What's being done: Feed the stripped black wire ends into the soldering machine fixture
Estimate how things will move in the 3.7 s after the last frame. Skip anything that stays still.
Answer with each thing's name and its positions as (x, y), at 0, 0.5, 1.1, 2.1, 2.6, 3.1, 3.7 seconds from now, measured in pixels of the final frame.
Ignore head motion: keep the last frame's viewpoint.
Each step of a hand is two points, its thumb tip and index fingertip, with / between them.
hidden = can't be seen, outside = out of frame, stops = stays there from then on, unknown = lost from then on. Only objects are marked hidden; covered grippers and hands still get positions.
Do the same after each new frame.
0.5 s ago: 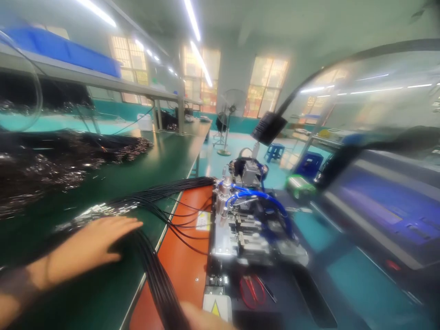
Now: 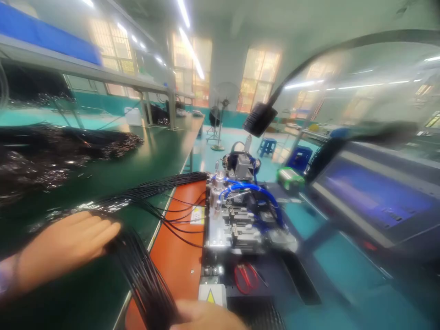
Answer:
bundle of black cables with stripped ends: (134, 261) (127, 272) (141, 282) (152, 277) stops
left hand: (108, 238)/(118, 232) (104, 253)/(137, 241) (132, 256)/(154, 249) unknown

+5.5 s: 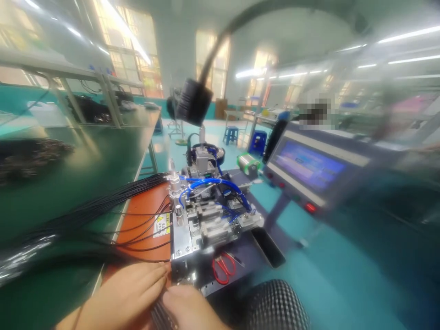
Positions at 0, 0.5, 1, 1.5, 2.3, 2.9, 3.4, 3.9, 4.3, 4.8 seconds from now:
bundle of black cables with stripped ends: (117, 259) (116, 273) (127, 277) (131, 280) (126, 278) (126, 279) (126, 278) (132, 272) (135, 268) (135, 269)
left hand: (151, 285)/(169, 281) (157, 302)/(172, 299) (162, 321)/(185, 296) (159, 325)/(184, 294) (173, 315)/(169, 319) (177, 317)/(168, 320) (169, 329)/(173, 321) (172, 306)/(182, 301) (174, 298)/(187, 284) (166, 306)/(188, 283)
right hand: (159, 289)/(159, 313) (176, 305)/(175, 308) (192, 300)/(187, 305) (197, 295)/(194, 296) (187, 313)/(180, 319) (187, 304)/(186, 309) (186, 304)/(186, 300) (196, 287)/(196, 295) (200, 276)/(204, 285) (202, 274)/(200, 282)

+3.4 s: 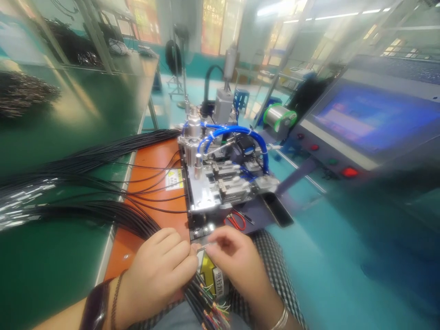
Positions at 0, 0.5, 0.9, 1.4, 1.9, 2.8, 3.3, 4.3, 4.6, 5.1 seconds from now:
bundle of black cables with stripped ends: (141, 222) (146, 217) (149, 214) (149, 215) (152, 216) (152, 217) (152, 217) (146, 219) (142, 226) (142, 222)
left hand: (194, 270)/(196, 262) (191, 249)/(201, 246) (193, 243)/(204, 233) (184, 249)/(205, 231) (183, 248)/(210, 229) (185, 247)/(211, 227) (187, 243)/(211, 227) (187, 247)/(199, 243) (179, 261)/(197, 236) (180, 257)/(192, 250)
right hand: (207, 249)/(206, 245) (216, 236)/(216, 242) (216, 227)/(220, 234) (218, 225)/(216, 231) (219, 225)/(216, 231) (216, 226)/(216, 228) (218, 228)/(218, 230) (217, 225)/(216, 230) (219, 222)/(218, 225) (212, 269)/(200, 263)

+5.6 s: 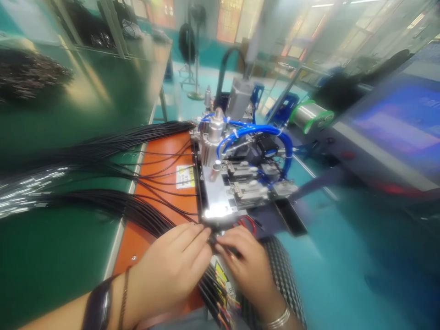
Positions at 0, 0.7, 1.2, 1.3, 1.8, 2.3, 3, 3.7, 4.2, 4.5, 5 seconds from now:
left hand: (202, 255)/(211, 249) (200, 254)/(214, 250) (203, 250)/(204, 256) (202, 250)/(205, 255) (199, 254)/(205, 260) (202, 250)/(220, 238) (207, 244)/(225, 237) (201, 245)/(227, 234) (200, 252)/(212, 247) (197, 252)/(211, 248) (191, 263)/(208, 239)
right hand: (220, 247)/(215, 243) (228, 249)/(224, 251) (220, 266)/(213, 264) (225, 251)/(223, 250) (227, 248)/(221, 248) (227, 238)/(230, 249) (230, 233)/(230, 237) (229, 231)/(230, 236) (229, 232)/(223, 233) (231, 233)/(229, 237) (232, 261)/(220, 250)

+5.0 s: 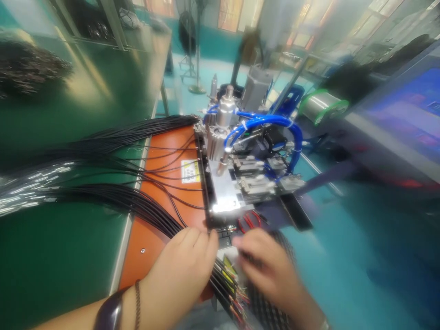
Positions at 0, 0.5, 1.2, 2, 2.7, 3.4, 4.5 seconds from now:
bundle of black cables with stripped ends: (157, 216) (156, 208) (162, 211) (160, 212) (160, 213) (164, 208) (165, 210)
single black cable: (177, 213) (188, 202) stops
left hand: (198, 256)/(214, 233) (198, 239)/(216, 223) (206, 245)/(218, 233) (212, 248)/(225, 237) (212, 245)/(215, 249) (213, 240)/(233, 231) (208, 239)/(232, 228)
right hand: (239, 254)/(227, 243) (234, 250)/(227, 247) (228, 252)/(225, 247) (231, 238)/(238, 239) (232, 238)/(228, 245) (237, 228)/(236, 236) (235, 227)/(236, 233)

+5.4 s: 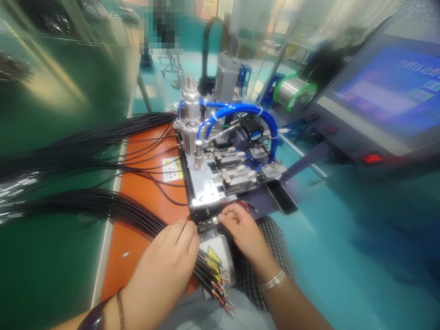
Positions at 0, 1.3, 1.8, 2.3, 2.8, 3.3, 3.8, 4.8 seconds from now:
bundle of black cables with stripped ends: (139, 218) (135, 211) (134, 211) (136, 213) (135, 212) (137, 212) (136, 211) (143, 208)
left hand: (183, 252)/(198, 230) (191, 236)/(194, 231) (198, 241)/(207, 239) (190, 242)/(197, 245) (195, 237)/(196, 244) (190, 239)/(194, 247) (191, 235)/(193, 243) (198, 234)/(214, 226)
right hand: (221, 215)/(224, 218) (220, 248)/(212, 247) (211, 238)/(205, 240) (221, 234)/(218, 233) (217, 229)/(214, 236) (216, 229)/(211, 236) (213, 222)/(210, 225) (220, 222)/(220, 230)

